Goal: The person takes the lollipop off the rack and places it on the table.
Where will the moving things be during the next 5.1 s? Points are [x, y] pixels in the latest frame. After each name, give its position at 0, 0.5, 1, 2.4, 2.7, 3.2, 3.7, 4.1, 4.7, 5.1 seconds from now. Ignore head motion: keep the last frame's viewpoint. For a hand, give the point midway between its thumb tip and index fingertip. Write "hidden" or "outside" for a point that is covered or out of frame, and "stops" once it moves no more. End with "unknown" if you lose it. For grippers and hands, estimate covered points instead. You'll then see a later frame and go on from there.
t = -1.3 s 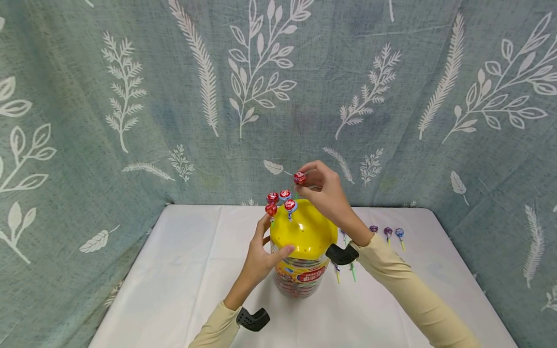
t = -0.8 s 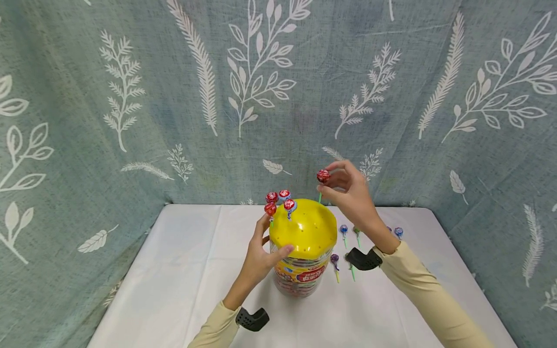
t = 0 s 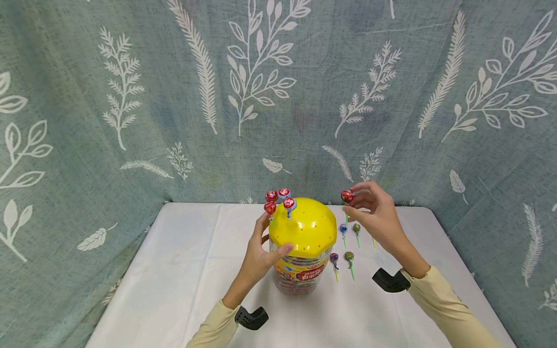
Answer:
dark red lollipop with green stick: [346, 196] [358, 211] [364, 224] [365, 259] stops
right hand: [336, 200] [346, 214] [351, 226] [355, 259] [356, 259] [353, 237] [345, 219] [340, 212] [322, 209] [302, 209]

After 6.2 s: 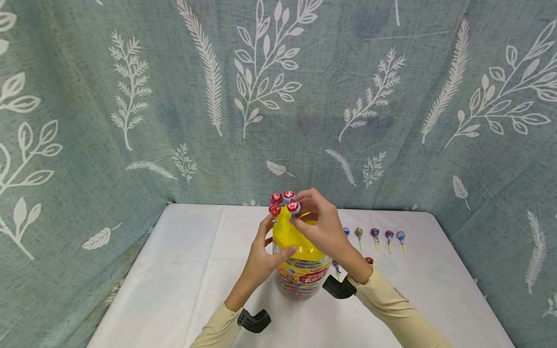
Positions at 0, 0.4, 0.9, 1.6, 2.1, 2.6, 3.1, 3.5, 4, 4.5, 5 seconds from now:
blue and red lollipop: [293, 208] [298, 201] [310, 199] [336, 200] [354, 208] [368, 216] [377, 229] [382, 236] [384, 242] [385, 248] [384, 254]
right hand: [283, 210] [286, 204] [298, 202] [325, 204] [343, 211] [355, 221] [363, 232] [369, 239] [372, 243] [373, 250] [373, 257]

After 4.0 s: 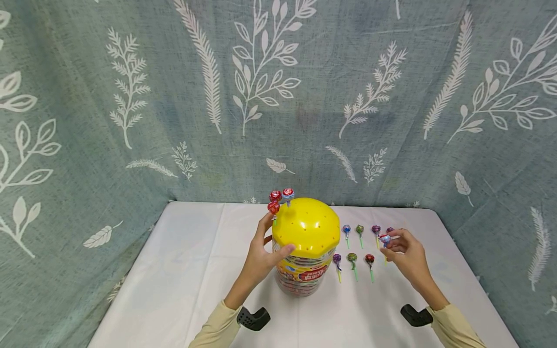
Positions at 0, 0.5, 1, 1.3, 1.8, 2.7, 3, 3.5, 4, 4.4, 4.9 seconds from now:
blue and red lollipop: [385, 240] [385, 246] [384, 252] [382, 256] stops
right hand: [373, 241] [374, 248] [374, 254] [372, 258] [372, 257] [356, 220] [347, 212] [331, 203] [307, 199] [283, 196] [279, 195]

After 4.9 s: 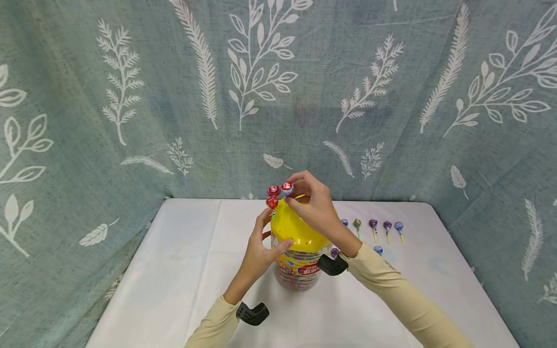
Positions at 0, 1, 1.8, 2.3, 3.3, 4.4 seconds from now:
blue and red lollipop: [287, 189] [308, 182] [339, 189] [354, 197] [377, 213] [390, 230]
right hand: [277, 191] [298, 186] [328, 194] [344, 200] [366, 217] [379, 232]

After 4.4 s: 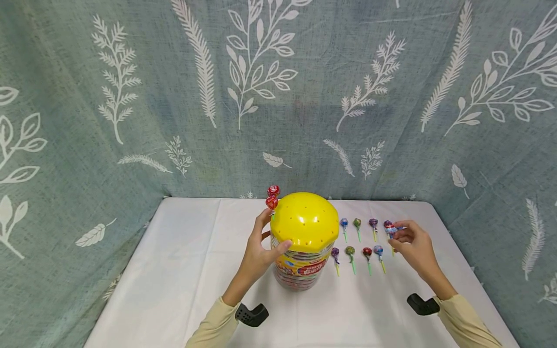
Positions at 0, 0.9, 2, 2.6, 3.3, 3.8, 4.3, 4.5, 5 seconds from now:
blue and red lollipop: [392, 231] [391, 244] [386, 252] stops
right hand: [380, 232] [382, 246] [383, 242] [375, 217] [346, 199] [323, 190] [299, 186] [288, 185] [268, 190]

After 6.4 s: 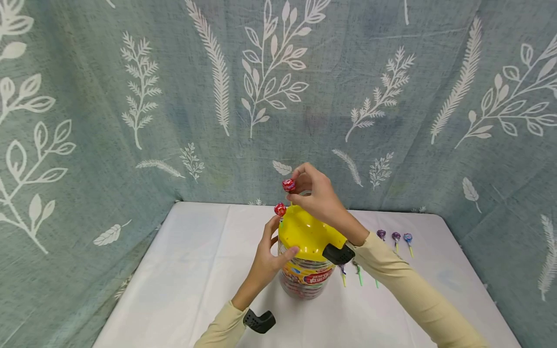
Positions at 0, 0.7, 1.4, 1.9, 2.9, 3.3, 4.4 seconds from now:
pinkish red lollipop: [289, 186] [311, 184] [334, 193] [352, 202] [392, 222] [401, 229] [409, 250]
right hand: [280, 189] [302, 187] [323, 195] [341, 205] [380, 224] [390, 231] [398, 252]

